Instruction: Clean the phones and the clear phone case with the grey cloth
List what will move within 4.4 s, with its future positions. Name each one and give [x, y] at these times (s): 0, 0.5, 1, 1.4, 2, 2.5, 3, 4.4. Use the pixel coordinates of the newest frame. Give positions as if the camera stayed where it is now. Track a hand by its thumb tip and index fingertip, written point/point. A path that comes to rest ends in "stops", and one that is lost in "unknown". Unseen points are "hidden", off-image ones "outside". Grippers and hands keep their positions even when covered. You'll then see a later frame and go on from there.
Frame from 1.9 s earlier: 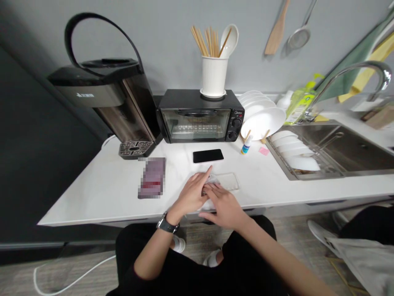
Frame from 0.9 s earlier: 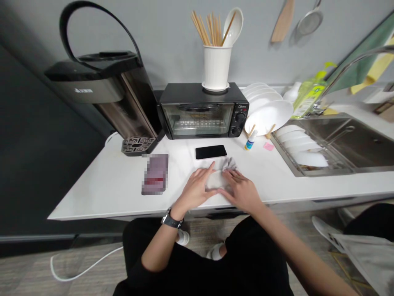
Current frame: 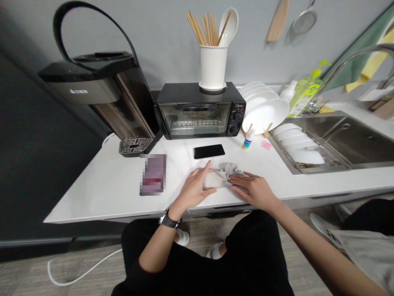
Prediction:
clear phone case: [219, 178] [216, 178] [219, 174] [217, 177] [220, 170] [214, 174] [212, 173] [210, 174]
grey cloth: [231, 172] [226, 171] [211, 174] [230, 174] [243, 160] [232, 162] [227, 160] [218, 169]
left hand: [216, 190]/[213, 160] [215, 190]/[211, 160] [215, 188]/[208, 159] [216, 184]/[212, 168] [209, 177]/[212, 173] [207, 179]/[214, 175] [206, 178]/[213, 174] [204, 179]/[209, 181]
right hand: [231, 190]/[225, 183] [230, 186]/[223, 178] [214, 189]/[208, 177] [234, 185]/[232, 183] [245, 168]/[241, 167] [234, 173]/[222, 161] [229, 176]/[221, 159] [224, 185]/[212, 167]

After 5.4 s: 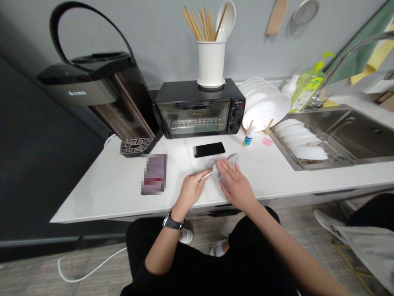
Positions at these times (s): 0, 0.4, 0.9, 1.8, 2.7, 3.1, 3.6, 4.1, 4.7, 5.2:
grey cloth: [225, 164] [208, 175] [210, 174] [212, 173] [212, 173] [223, 167] [213, 168] [210, 174] [228, 159] [232, 156]
left hand: [205, 177]/[211, 179] [200, 180]/[205, 187] [200, 181]/[205, 186] [201, 180]/[206, 184] [203, 181]/[209, 182] [204, 180]/[211, 179] [202, 181]/[208, 182] [201, 182]/[205, 186] [205, 177]/[213, 175] [205, 177]/[213, 172]
right hand: [223, 182]/[216, 163] [207, 197]/[197, 178] [205, 198]/[197, 177] [201, 203]/[199, 177] [212, 195]/[202, 175] [212, 192]/[209, 169] [199, 204]/[200, 174] [198, 206]/[197, 177] [217, 182]/[222, 157] [224, 179]/[224, 157]

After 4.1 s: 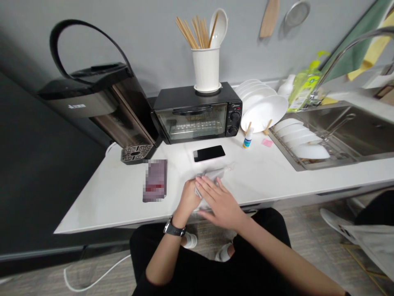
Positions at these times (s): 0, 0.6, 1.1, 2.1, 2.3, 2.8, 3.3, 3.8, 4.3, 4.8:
grey cloth: [211, 178] [227, 162] [231, 159] [213, 176] [227, 167] [224, 164] [227, 162] [230, 161] [233, 161] [235, 161]
left hand: [202, 185]/[207, 189] [205, 181]/[213, 178] [206, 180]/[214, 175] [201, 187]/[208, 187] [205, 182]/[213, 180] [205, 180]/[212, 179] [206, 180]/[214, 177] [207, 180]/[213, 179] [208, 180]/[215, 179] [208, 180]/[213, 184]
right hand: [199, 210]/[197, 182] [218, 185]/[221, 161] [225, 182]/[223, 160] [210, 203]/[200, 181] [225, 186]/[217, 166] [227, 181]/[219, 161] [229, 178]/[223, 157] [229, 178]/[224, 157] [230, 179]/[227, 157] [229, 182]/[223, 159]

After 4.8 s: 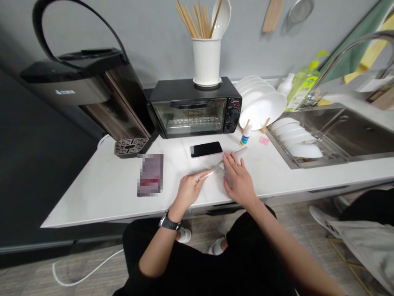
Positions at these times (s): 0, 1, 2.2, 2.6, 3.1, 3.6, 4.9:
clear phone case: [212, 171] [207, 173] [210, 173] [205, 177] [209, 174] [211, 172] [211, 179]
grey cloth: [233, 158] [217, 165] [229, 163] [214, 173] [221, 166] [222, 162] [225, 160]
left hand: [205, 177]/[210, 180] [202, 179]/[206, 182] [204, 177]/[210, 178] [202, 179]/[207, 181] [203, 178]/[209, 179] [204, 178]/[207, 181] [208, 172]/[209, 164]
right hand: [226, 179]/[222, 156] [214, 189]/[207, 167] [213, 184]/[216, 160] [206, 193]/[207, 166] [212, 185]/[213, 161] [221, 178]/[210, 162] [229, 153]/[224, 157]

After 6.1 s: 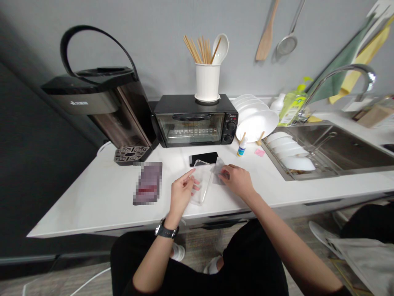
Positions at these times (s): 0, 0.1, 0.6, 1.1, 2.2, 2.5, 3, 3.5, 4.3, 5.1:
clear phone case: [201, 182] [202, 182] [213, 192] stops
grey cloth: [219, 171] [220, 172] [219, 178] [218, 179] [219, 182] [218, 180] [217, 177] [218, 174] [217, 182] [219, 178]
left hand: [197, 176]/[195, 169] [197, 176]/[195, 170] [212, 185]/[215, 187] [211, 182]/[213, 183] [212, 185]/[215, 187] [211, 185]/[213, 179] [209, 182]/[209, 175] stops
right hand: [220, 175]/[223, 174] [224, 170]/[226, 174] [223, 172]/[220, 171] [222, 172]/[219, 177] [221, 172]/[226, 180] [221, 172]/[227, 182] [221, 173]/[228, 180] [222, 173]/[221, 163] [221, 173]/[225, 181] [221, 173]/[225, 180]

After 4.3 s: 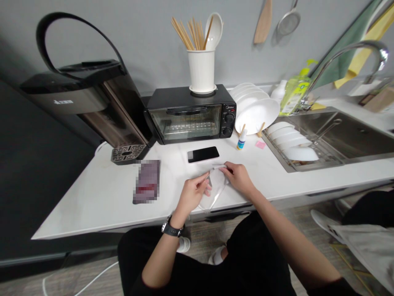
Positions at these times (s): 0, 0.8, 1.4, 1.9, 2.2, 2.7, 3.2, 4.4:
clear phone case: [212, 190] [211, 189] [212, 190] [212, 190] [211, 175] [213, 175] [208, 182] [211, 186]
grey cloth: [217, 178] [218, 173] [218, 176] [219, 177] [222, 170] [221, 169] [212, 179] [207, 180]
left hand: [209, 180]/[210, 172] [209, 180]/[210, 172] [209, 180]/[211, 172] [210, 180]/[212, 173] [208, 177]/[199, 164] [206, 178]/[206, 174] [199, 171]/[198, 170] [197, 172]/[193, 163]
right hand: [220, 168]/[225, 175] [220, 168]/[225, 175] [220, 169]/[223, 175] [220, 169]/[228, 177] [228, 160]/[235, 169] [226, 163]/[225, 162] [210, 172]/[217, 179] [210, 176]/[205, 172]

